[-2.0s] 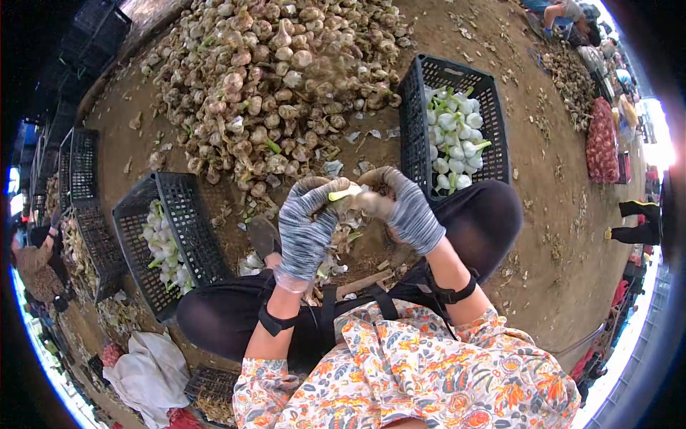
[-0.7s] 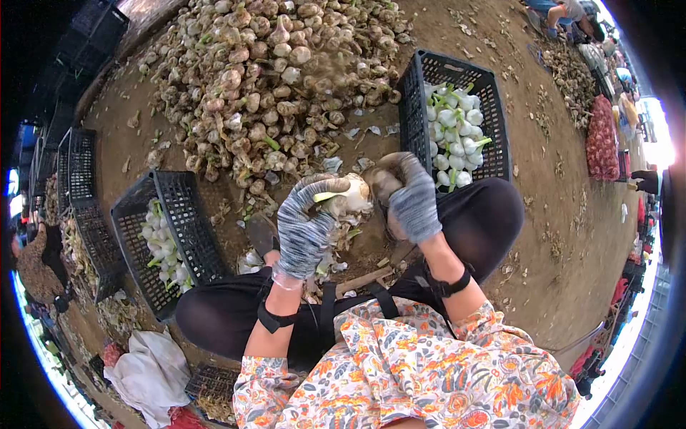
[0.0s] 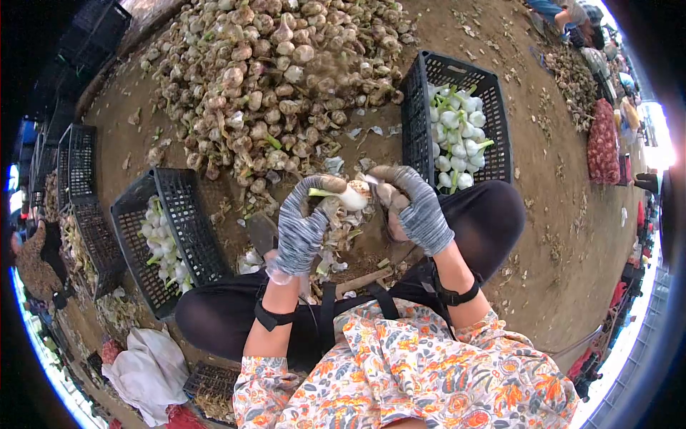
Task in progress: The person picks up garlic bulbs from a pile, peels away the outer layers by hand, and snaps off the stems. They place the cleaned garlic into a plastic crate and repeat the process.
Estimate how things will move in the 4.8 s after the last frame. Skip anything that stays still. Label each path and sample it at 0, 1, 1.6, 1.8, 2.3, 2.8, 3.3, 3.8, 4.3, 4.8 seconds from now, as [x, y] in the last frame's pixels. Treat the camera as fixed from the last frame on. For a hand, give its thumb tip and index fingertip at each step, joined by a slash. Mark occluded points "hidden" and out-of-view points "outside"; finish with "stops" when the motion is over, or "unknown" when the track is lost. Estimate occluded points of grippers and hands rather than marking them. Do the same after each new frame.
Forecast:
small garlic bulb with green stem: [354, 195] [333, 208] [152, 229] hidden hidden hidden hidden hidden hidden hidden
garlic bulb with green stem: hidden hidden hidden hidden hidden hidden hidden [341, 146] [328, 157] [304, 159]
left hand: [338, 202]/[338, 186] [301, 199]/[296, 204] [157, 236]/[148, 232] [158, 228]/[148, 225] [237, 192]/[232, 183] [298, 181]/[281, 176] [282, 178]/[290, 175] [352, 147]/[346, 128] [348, 183]/[317, 128] [276, 144]/[307, 139]
right hand: [380, 193]/[378, 177] [357, 202]/[355, 182] [340, 193]/[336, 182] [321, 176]/[322, 162] [284, 161]/[284, 153] [335, 228]/[330, 213] [352, 201]/[343, 190] [345, 150]/[347, 120] [346, 137]/[341, 132] [350, 162]/[342, 146]

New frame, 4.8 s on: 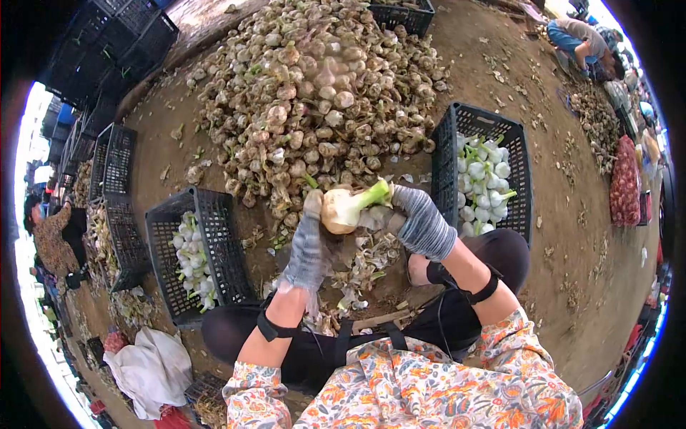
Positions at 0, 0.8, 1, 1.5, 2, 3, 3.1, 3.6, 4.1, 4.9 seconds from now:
garlic bulb with green stem: [341, 210] [349, 210] [355, 216] [353, 198] [364, 210] [375, 228] [378, 228] [352, 218] [342, 210] [336, 206]
left hand: [318, 196]/[345, 192] [351, 206]/[341, 192] [356, 215]/[341, 194] [346, 203]/[336, 188] [358, 213]/[355, 195] [372, 224]/[361, 209] [364, 224]/[355, 205] [328, 203]/[344, 191] [321, 198]/[342, 193] [315, 197]/[334, 189]
right hand: [379, 217]/[374, 202] [375, 208]/[366, 195] [371, 206]/[373, 192] [384, 202]/[384, 182] [392, 205]/[390, 184] [397, 218]/[387, 193] [397, 221]/[384, 197] [397, 230]/[378, 210] [391, 242]/[375, 220] [389, 247]/[378, 233]

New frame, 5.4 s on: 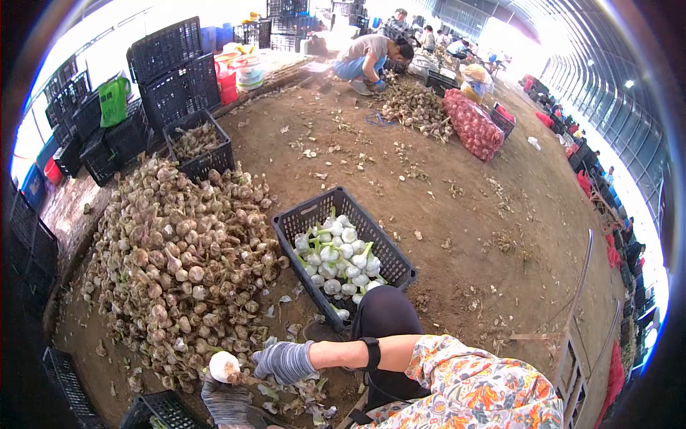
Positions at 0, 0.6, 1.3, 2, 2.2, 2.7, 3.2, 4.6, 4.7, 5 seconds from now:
garlic bulb with green stem: [225, 367] [224, 366] [220, 364] [219, 364] [225, 368] [241, 371] [240, 375] [232, 376] [232, 376] [258, 367]
left hand: [207, 371]/[219, 359] [207, 369]/[218, 358] [206, 369]/[216, 358] [206, 367]/[208, 370] [210, 368]/[213, 374] [224, 369]/[222, 374] [222, 366]/[228, 378] [210, 368]/[224, 367] [209, 370]/[224, 372] [236, 362]/[249, 365]
right hand: [280, 378]/[264, 374] [280, 383]/[260, 378] [272, 378]/[252, 375] [237, 370]/[228, 354] [240, 351]/[236, 340] [244, 362]/[241, 350] [241, 373]/[238, 356] [260, 388]/[253, 386] [275, 399]/[271, 400] [251, 359]/[250, 352]

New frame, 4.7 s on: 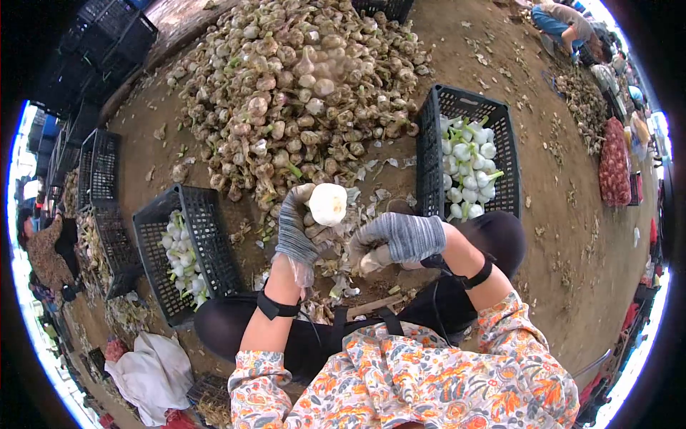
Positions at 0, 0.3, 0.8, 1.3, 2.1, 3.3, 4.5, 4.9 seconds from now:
garlic bulb with green stem: [328, 204] [355, 210] hidden hidden hidden hidden hidden hidden
garlic bulb with green stem: hidden hidden hidden hidden [324, 168] [316, 180] [306, 178] [334, 177]
left hand: [303, 184]/[322, 195] [333, 192]/[344, 202] [278, 168]/[258, 163] [283, 165]/[273, 167] [385, 210]/[371, 153] [345, 188]/[347, 170] [291, 158]/[327, 160] [339, 174]/[325, 152]
right hand: [366, 258]/[358, 256] [360, 196]/[356, 190] [439, 166]/[436, 166] [350, 199]/[354, 194] [361, 159]/[365, 167] [366, 184]/[354, 168] [356, 181]/[349, 171] [367, 188]/[362, 164]

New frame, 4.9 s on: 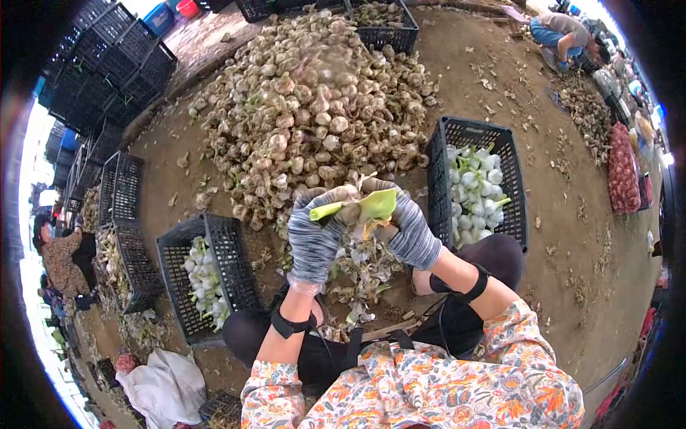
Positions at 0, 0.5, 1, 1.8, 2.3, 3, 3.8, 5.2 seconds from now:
garlic bulb with green stem: [349, 209] [349, 229] [328, 203] [359, 208] [347, 224] [481, 234] [481, 234] hidden
left hand: [352, 210]/[340, 191] [336, 229]/[345, 216] [320, 208]/[331, 197] [329, 205]/[336, 204] [337, 214]/[344, 216] [356, 252]/[349, 232] [332, 250]/[319, 243] [361, 234]/[334, 193]
right hand: [375, 221]/[371, 201] [396, 190]/[385, 199] [372, 251]/[378, 224] [422, 182]/[406, 175] [385, 203]/[386, 192] [411, 208]/[400, 208] [337, 229]/[338, 228] [352, 199]/[350, 198]

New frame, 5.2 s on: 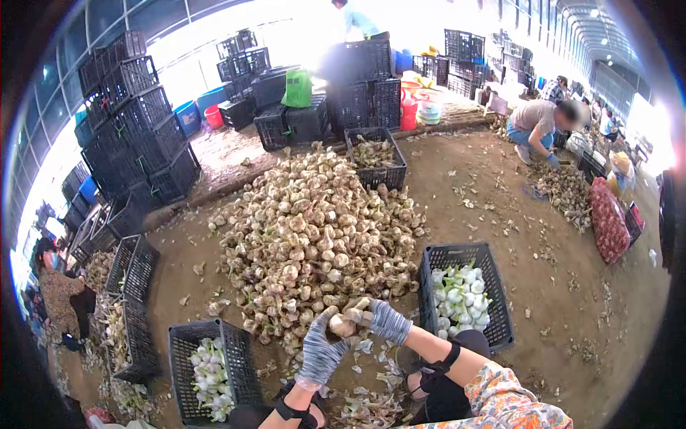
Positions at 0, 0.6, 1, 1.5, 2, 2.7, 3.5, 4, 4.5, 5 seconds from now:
garlic bulb with green stem: [342, 324] [340, 326] [339, 326] [334, 317] [332, 333] [334, 333] [341, 323] [336, 312] [354, 327] [349, 319]
left hand: [357, 337]/[338, 311] [354, 340]/[336, 311] [346, 339]/[334, 311] [340, 324]/[327, 303] [319, 314]/[331, 316] [318, 311]/[337, 319] [324, 312]/[330, 306] [325, 317]/[330, 314] [343, 322]/[345, 314] [339, 319]/[338, 312]
right hand: [351, 315]/[349, 315] [350, 318]/[347, 317] [353, 323]/[348, 317] [349, 318]/[345, 315] [349, 336]/[341, 332] [349, 330]/[346, 320] [359, 318]/[351, 314] [350, 331]/[345, 309] [382, 302]/[367, 307] [365, 315]/[367, 314]

